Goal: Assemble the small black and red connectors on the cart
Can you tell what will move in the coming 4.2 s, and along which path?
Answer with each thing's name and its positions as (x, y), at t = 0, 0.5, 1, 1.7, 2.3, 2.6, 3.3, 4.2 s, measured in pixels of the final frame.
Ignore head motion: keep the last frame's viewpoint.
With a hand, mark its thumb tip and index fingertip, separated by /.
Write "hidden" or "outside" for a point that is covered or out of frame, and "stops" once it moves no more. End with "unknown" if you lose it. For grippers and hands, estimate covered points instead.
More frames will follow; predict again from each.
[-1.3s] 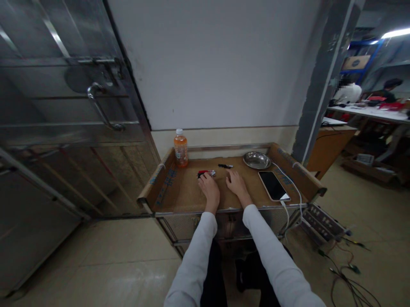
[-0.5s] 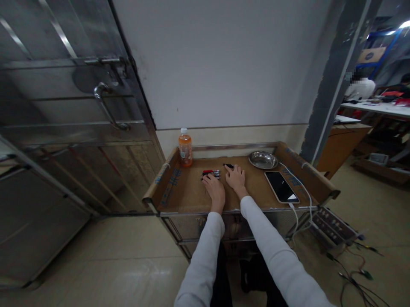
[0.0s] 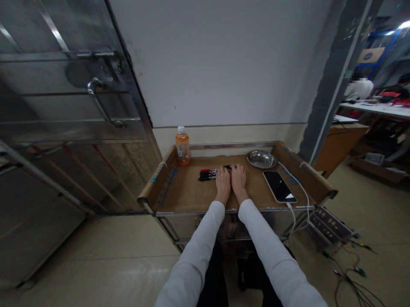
black pen: (230, 167) (231, 168) (232, 167) (233, 168) (229, 170) (229, 169) (208, 179) (207, 180)
left hand: (225, 173)/(225, 170) (227, 173)/(228, 171) (228, 174)/(231, 172) (232, 174)/(234, 167) (226, 174)/(226, 172) (225, 173)/(226, 172) (209, 181)/(208, 179) (227, 180)/(230, 179)

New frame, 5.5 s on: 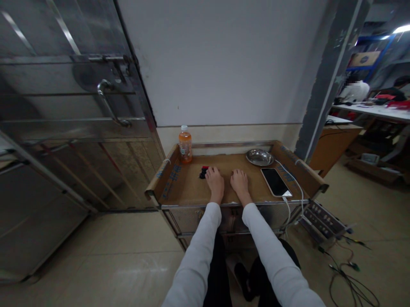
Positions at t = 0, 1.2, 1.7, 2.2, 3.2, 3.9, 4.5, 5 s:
black pen: (208, 176) (229, 167) (226, 167) (229, 168) stops
black pen: (208, 174) (208, 174) (208, 174) (208, 174) (208, 174) (208, 174) (227, 170) (226, 168)
left hand: (217, 173)/(217, 171) (229, 167)/(228, 162) (219, 164)/(217, 161) (224, 170)/(225, 169) (224, 171)/(227, 171) (217, 171)/(217, 169) (226, 171)/(228, 169) (226, 166)/(220, 161)

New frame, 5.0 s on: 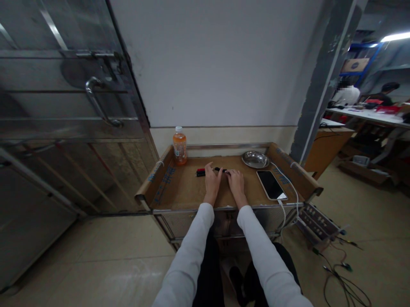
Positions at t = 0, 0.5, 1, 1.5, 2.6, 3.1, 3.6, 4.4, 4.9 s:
left hand: (221, 168)/(215, 164) (220, 168)/(219, 164) (214, 167)/(212, 163) (213, 167)/(211, 165) (211, 176)/(217, 174) (220, 181)/(222, 181) (223, 176)/(227, 175) (217, 173)/(217, 174) (207, 175)/(207, 172)

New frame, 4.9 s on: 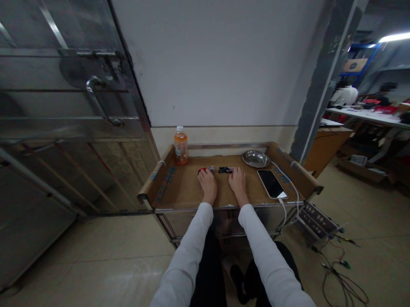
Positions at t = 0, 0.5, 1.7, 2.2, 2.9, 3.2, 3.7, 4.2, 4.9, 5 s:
black pen: (205, 173) (222, 171) (219, 169) (219, 169) (226, 174) stops
left hand: (208, 174)/(208, 171) (225, 172)/(223, 167) (211, 166)/(211, 162) (211, 167)/(211, 163) (222, 176)/(223, 175) (222, 174)/(223, 172) (223, 175)/(225, 174) (222, 176)/(222, 175) (207, 174)/(208, 172) (207, 174)/(209, 172)
right hand: (233, 174)/(230, 170) (227, 175)/(225, 173) (226, 172)/(223, 172) (226, 172)/(222, 171) (233, 170)/(231, 170) (230, 172)/(228, 171) (229, 175)/(225, 173) (231, 175)/(227, 175) (233, 175)/(230, 173) (230, 176)/(226, 177)

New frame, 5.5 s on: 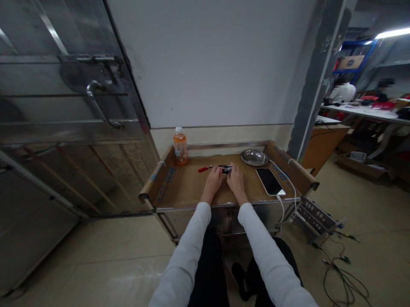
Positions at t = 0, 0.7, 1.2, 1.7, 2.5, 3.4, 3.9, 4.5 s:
left hand: (221, 171)/(224, 170) (218, 168)/(216, 163) (216, 168)/(214, 164) (224, 177)/(224, 175) (225, 173)/(227, 171) (221, 176)/(224, 171) (218, 172)/(219, 172) (206, 173)/(207, 172)
right hand: (231, 173)/(230, 165) (228, 174)/(224, 171) (230, 171)/(226, 169) (232, 169)/(229, 167) (229, 174)/(226, 171) (230, 176)/(227, 169) (233, 176)/(229, 170) (233, 175)/(230, 173)

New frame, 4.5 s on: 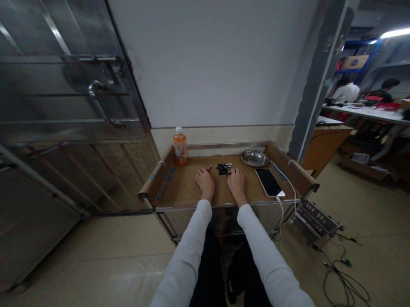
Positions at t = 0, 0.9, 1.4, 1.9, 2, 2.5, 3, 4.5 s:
red pen: (206, 169) (221, 168) (218, 168) (225, 176) stops
left hand: (206, 173)/(207, 172) (220, 169)/(217, 163) (216, 167)/(213, 166) (226, 177)/(223, 178) (225, 176)/(222, 176) (224, 175)/(224, 174) (222, 174)/(224, 173) (214, 173)/(214, 170)
right hand: (232, 175)/(229, 173) (225, 172)/(222, 169) (229, 170)/(226, 168) (232, 170)/(228, 167) (231, 170)/(227, 167) (229, 172)/(227, 171) (227, 175)/(224, 171) (236, 174)/(236, 170)

